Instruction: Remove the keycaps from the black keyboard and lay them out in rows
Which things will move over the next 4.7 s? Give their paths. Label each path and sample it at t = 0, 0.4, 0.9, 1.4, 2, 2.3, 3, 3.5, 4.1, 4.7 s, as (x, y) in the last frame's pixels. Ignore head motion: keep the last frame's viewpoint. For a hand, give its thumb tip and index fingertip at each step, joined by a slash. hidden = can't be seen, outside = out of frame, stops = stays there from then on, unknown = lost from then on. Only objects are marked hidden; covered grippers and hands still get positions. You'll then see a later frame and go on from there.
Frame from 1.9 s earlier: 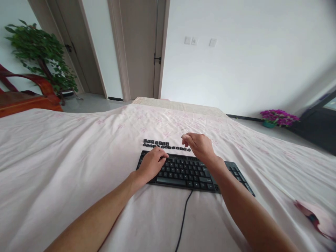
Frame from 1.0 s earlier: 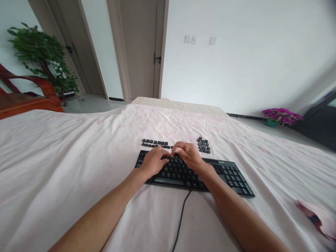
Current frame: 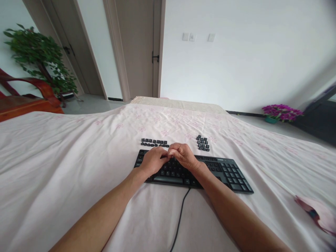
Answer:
wire keycap puller: (175, 150) (176, 149) (182, 149) (179, 150) (176, 151) (174, 150) hidden hidden (182, 134) (181, 152)
black keycap: hidden hidden hidden hidden (170, 153) (169, 151) (171, 141) (170, 142) stops
left hand: (169, 158)/(168, 159) (171, 158)/(168, 159) (175, 157)/(173, 159) (170, 158)/(172, 155) (169, 157)/(170, 152) (168, 154)/(167, 145) (163, 151)/(166, 146) (162, 150)/(165, 146) (163, 151)/(166, 147) (167, 155)/(171, 154)
right hand: (169, 151)/(169, 158) (168, 149)/(169, 159) (177, 146)/(175, 158) (175, 149)/(172, 155) (175, 150)/(169, 147) (172, 150)/(170, 150) (175, 140)/(174, 140) (172, 142)/(172, 142) (177, 129)/(176, 138) (178, 146)/(177, 153)

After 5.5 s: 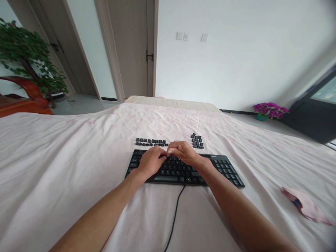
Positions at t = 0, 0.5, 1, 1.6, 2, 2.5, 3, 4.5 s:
wire keycap puller: (174, 148) (177, 147) (179, 149) (168, 160) hidden hidden hidden hidden
black keycap: hidden hidden hidden (167, 162) (171, 144) (167, 141) stops
left hand: (165, 156)/(168, 156) (173, 155)/(170, 158) (172, 155)/(173, 152) (158, 149)/(162, 148) (159, 151)/(163, 150) (158, 151)/(163, 151) (158, 151)/(163, 151) (173, 157)/(173, 160)
right hand: (168, 150)/(169, 157) (170, 148)/(171, 157) (179, 146)/(176, 156) (169, 163)/(166, 161) (174, 143)/(172, 143) (170, 140)/(170, 140) (170, 138)/(170, 139) (173, 153)/(173, 160)

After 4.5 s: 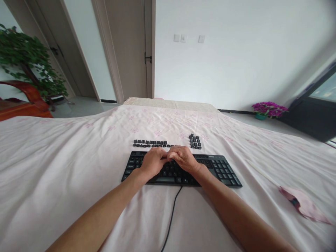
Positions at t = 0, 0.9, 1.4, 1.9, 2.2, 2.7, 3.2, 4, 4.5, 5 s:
wire keycap puller: hidden hidden (182, 144) (175, 155) (173, 156) hidden hidden hidden (192, 142) (183, 150)
black keycap: hidden hidden hidden hidden (172, 159) (177, 140) (169, 142) stops
left hand: (170, 158)/(170, 161) (175, 156)/(175, 160) (160, 154)/(162, 153) (160, 155)/(163, 152) (160, 155)/(163, 153) (159, 155)/(162, 152) (159, 155)/(162, 153) (159, 155)/(162, 152) (160, 157)/(164, 153) (169, 155)/(174, 154)
right hand: (169, 153)/(170, 161) (179, 151)/(175, 160) (179, 144)/(175, 148) (173, 160)/(169, 158) (173, 162)/(172, 159) (181, 139)/(178, 138) (172, 141)/(170, 141) (171, 133)/(172, 139) (187, 138)/(184, 144) (177, 149)/(178, 156)

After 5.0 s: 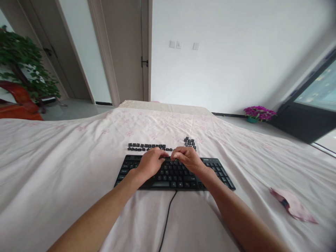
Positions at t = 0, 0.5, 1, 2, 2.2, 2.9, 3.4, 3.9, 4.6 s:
wire keycap puller: (178, 153) (172, 158) (177, 151) (180, 148) (176, 146) hidden hidden hidden (187, 143)
black keycap: hidden hidden hidden hidden (169, 156) (171, 144) (167, 146) stops
left hand: (164, 159)/(169, 157) (165, 159)/(167, 162) (168, 162)/(171, 162) (170, 161)/(172, 151) (169, 159)/(166, 144) (166, 161)/(168, 155) (165, 160)/(167, 157) stops
right hand: (172, 153)/(173, 160) (165, 158)/(166, 162) (171, 152)/(170, 162) (179, 144)/(173, 150) (172, 148)/(171, 152) (174, 144)/(173, 145) (170, 144)/(170, 145) (169, 144)/(169, 145) (180, 140)/(178, 145)

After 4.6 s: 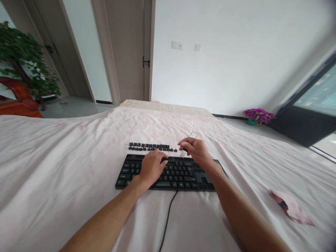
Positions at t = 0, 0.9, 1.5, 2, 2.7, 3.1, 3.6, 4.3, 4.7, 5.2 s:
wire keycap puller: (188, 143) (184, 153) (187, 155) (192, 148) (182, 158) hidden hidden hidden (192, 143) (186, 153)
black keycap: hidden hidden hidden hidden (178, 160) (174, 145) (172, 147) stops
left hand: (166, 161)/(168, 158) (169, 162)/(170, 159) (181, 161)/(179, 165) (173, 163)/(178, 154) (165, 159)/(168, 157) stops
right hand: (182, 141)/(179, 146) (179, 150)/(177, 161) (185, 150)/(180, 162) (187, 142)/(180, 147) (179, 160)/(181, 161) (177, 144)/(177, 145) (175, 145)/(175, 146) (174, 139)/(176, 144) (185, 142)/(182, 147) (180, 153)/(181, 160)

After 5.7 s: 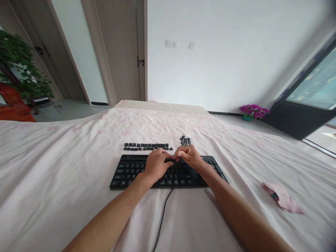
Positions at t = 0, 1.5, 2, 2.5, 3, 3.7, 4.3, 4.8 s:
wire keycap puller: (181, 153) hidden hidden hidden hidden hidden (193, 147) (187, 151)
black keycap: hidden (176, 160) (176, 149) (170, 144) stops
left hand: (172, 163)/(174, 159) (162, 155)/(165, 155) (162, 155)/(165, 155) (163, 155)/(165, 155) (163, 155)/(165, 155) (163, 155)/(165, 155) (170, 160)/(173, 158) (176, 163)/(178, 160)
right hand: (175, 152)/(174, 159) (179, 158)/(177, 160) (179, 149)/(176, 148) (173, 143)/(171, 143) (173, 144)/(170, 142) (172, 136)/(173, 142) (189, 140)/(184, 148) (182, 148)/(183, 154)

